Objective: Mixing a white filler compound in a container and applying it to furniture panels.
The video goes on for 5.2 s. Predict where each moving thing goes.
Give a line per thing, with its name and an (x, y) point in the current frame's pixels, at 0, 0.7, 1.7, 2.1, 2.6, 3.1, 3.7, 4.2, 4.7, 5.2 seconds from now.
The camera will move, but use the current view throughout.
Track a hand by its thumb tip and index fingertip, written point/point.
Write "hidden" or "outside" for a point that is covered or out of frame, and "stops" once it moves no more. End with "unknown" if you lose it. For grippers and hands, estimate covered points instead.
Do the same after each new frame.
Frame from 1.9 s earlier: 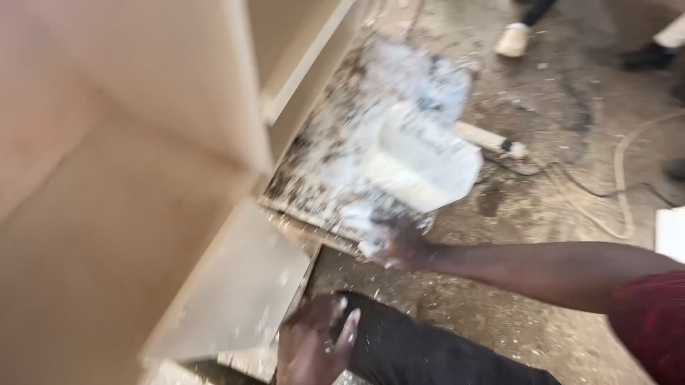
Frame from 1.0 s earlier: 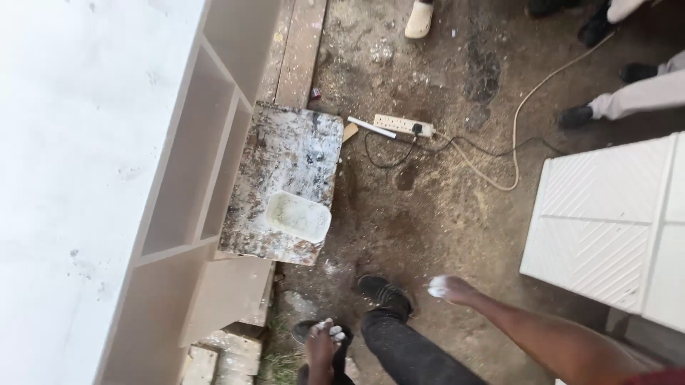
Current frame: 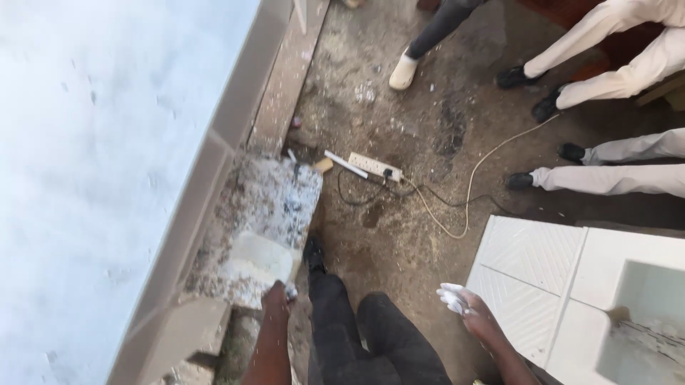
cut-open white plastic container: (261, 257) (474, 223) outside outside outside outside outside outside outside outside
left hand: (280, 283)/(285, 288) (446, 242)/(439, 240) outside outside outside outside outside outside outside outside
right hand: (446, 303)/(441, 287) (511, 252)/(504, 233) outside outside outside/(678, 198) outside outside outside outside outside

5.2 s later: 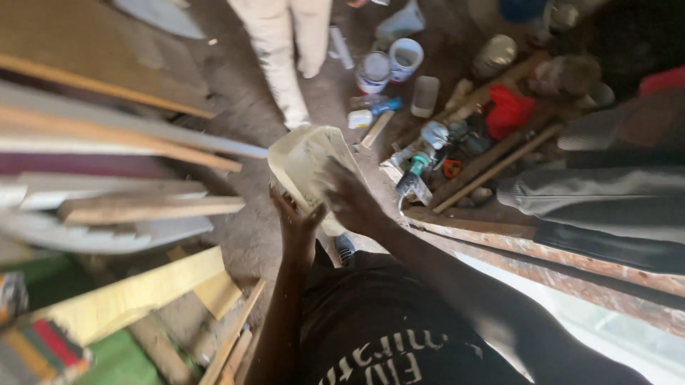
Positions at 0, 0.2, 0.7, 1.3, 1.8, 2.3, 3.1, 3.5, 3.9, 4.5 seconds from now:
cut-open white plastic container: (310, 171) (325, 124) (301, 20) outside outside outside (343, 17) (345, 52) (341, 42) (341, 42)
round metal paint can lid: (375, 66) (375, 66) (375, 66) (375, 66) (375, 66) (375, 66) (375, 66) (375, 66) (377, 78) (391, 57)
left hand: (329, 200)/(272, 184) (338, 185)/(286, 146) (311, 109)/(280, 84) (341, 33)/(329, 1) (377, 3)/outside (357, 6)/outside (326, 39)/(327, 32) (329, 69)/(334, 65) (353, 62)/(356, 58) (337, 56)/(348, 45)
right hand: (325, 189)/(319, 167) (303, 161)/(306, 150) (305, 116)/(304, 100) (326, 66)/(334, 53) (363, 41)/(372, 35) (363, 33)/(368, 32) (348, 73)/(352, 75) (372, 89)/(388, 88) (382, 84)/(394, 86) (400, 71)/(397, 70)

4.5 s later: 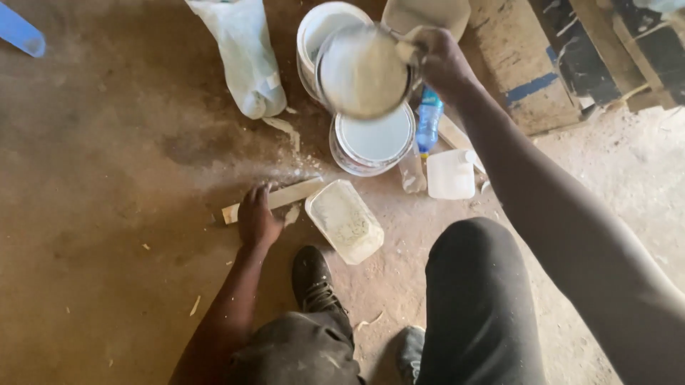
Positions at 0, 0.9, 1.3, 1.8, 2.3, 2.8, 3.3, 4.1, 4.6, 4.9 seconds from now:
cut-open white plastic container: (344, 221) (344, 221) (344, 221) (340, 220) (325, 213) (293, 174) (307, 166) (318, 163) (281, 168) (302, 180)
round metal paint can lid: (365, 73) (351, 39) stops
flat wooden stirring stick: (274, 199) (269, 102) (332, 118) (444, 91) (402, 107) (475, 87) (417, 133) (409, 148) (443, 114) (395, 106)
left hand: (294, 209)/(270, 183) (304, 152)/(279, 146) (322, 155)/(314, 143) (316, 209)/(310, 204) (292, 214)/(279, 209) (262, 184)/(233, 173) (265, 174)/(238, 152) (284, 163)/(245, 152) (232, 185)/(214, 182) (261, 186)/(239, 187)
right hand: (407, 54)/(402, 62) (315, 192)/(300, 179) (388, 145)/(374, 143) (498, 77)/(487, 82) (414, 110)/(418, 107) (549, 67)/(539, 74) (477, 123)/(468, 106) (471, 140)/(460, 142) (521, 104)/(507, 105) (407, 114)/(409, 105)

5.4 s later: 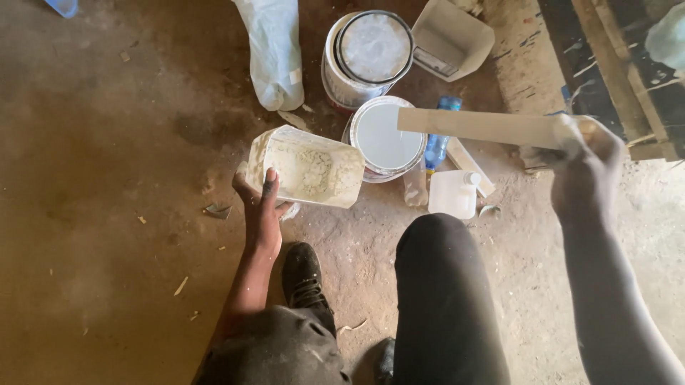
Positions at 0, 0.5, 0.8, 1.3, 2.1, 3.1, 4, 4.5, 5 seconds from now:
cut-open white plastic container: (306, 167) (304, 166) (300, 169) (293, 174) (297, 177) (303, 179) (314, 184) (305, 179) (296, 178)
flat wooden stirring stick: (487, 127) (410, 157) (384, 163) (368, 173) (358, 203) (347, 199) (351, 196) (344, 216) (362, 196)
left hand: (269, 172)/(246, 163) (269, 170)/(249, 155) (264, 168)/(239, 161) (261, 175)/(233, 170) (268, 179)/(234, 163) (273, 192)/(241, 155) (283, 190)/(252, 162) (279, 191)/(247, 163) (273, 199)/(235, 166)
right hand: (557, 118)/(547, 127) (465, 143)/(463, 149) (434, 162)/(432, 157) (406, 191)/(416, 173) (392, 230)/(394, 225) (362, 218)/(360, 220) (380, 226)/(382, 230) (379, 253)/(365, 236) (401, 232)/(392, 216)

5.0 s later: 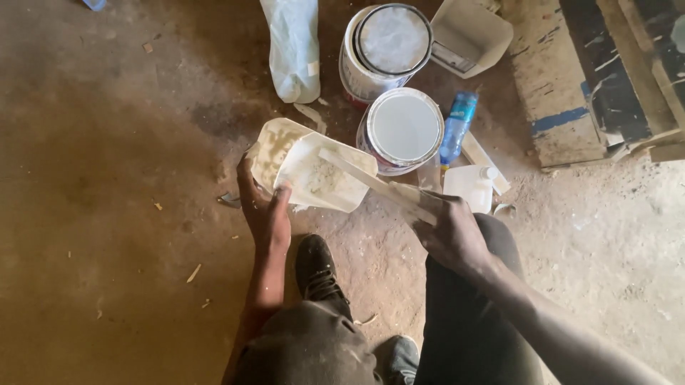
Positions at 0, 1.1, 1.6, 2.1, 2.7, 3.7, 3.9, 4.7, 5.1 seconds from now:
cut-open white plastic container: (311, 165) (310, 161) (305, 178) (309, 183) (303, 185) (302, 183) (304, 181) (309, 177) (313, 170)
flat wooden stirring stick: (377, 184) (339, 196) (339, 209) (340, 215) (340, 206) (341, 216) (338, 214) (364, 216) (349, 210)
left hand: (287, 184)/(252, 151) (305, 176)/(280, 135) (303, 202)/(268, 171) (309, 210)/(276, 176) (306, 210)/(265, 185) (305, 208)/(266, 183) (308, 206)/(269, 180) (306, 203)/(271, 172) (317, 196)/(278, 164)
right hand: (415, 221)/(406, 204) (347, 225)/(342, 210) (355, 236)/(352, 220) (356, 247)/(346, 234) (359, 238)/(354, 223) (357, 240)/(359, 225) (359, 230)/(357, 217) (383, 229)/(370, 211) (354, 222)/(355, 205)

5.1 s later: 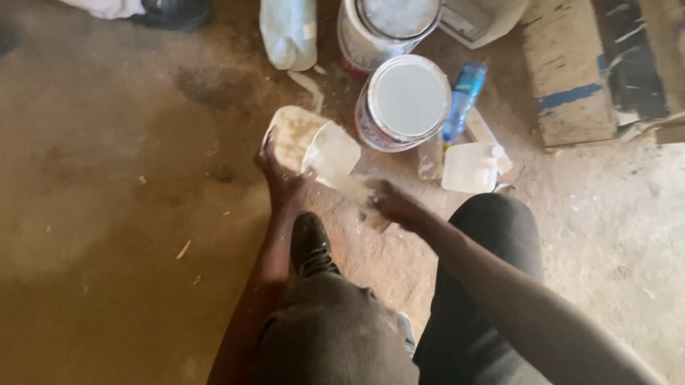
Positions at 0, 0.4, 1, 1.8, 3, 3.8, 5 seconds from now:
cut-open white plastic container: (311, 144) (315, 142) (306, 149) (313, 145) (281, 104) (297, 108) (299, 94)
flat wooden stirring stick: (348, 188) (357, 158) (336, 176) (351, 172) (322, 151) (346, 195) (345, 175)
left hand: (315, 173)/(274, 136) (314, 170)/(275, 136) (303, 175)/(263, 139) (318, 145)/(267, 131) (241, 135)/(269, 105) (254, 127)/(272, 108) (252, 121)/(284, 97)
right hand: (353, 201)/(354, 183) (366, 189)/(364, 187) (353, 198)/(348, 187) (370, 200)/(365, 188) (356, 196)/(348, 184) (381, 246)/(376, 232) (355, 190)/(346, 208)

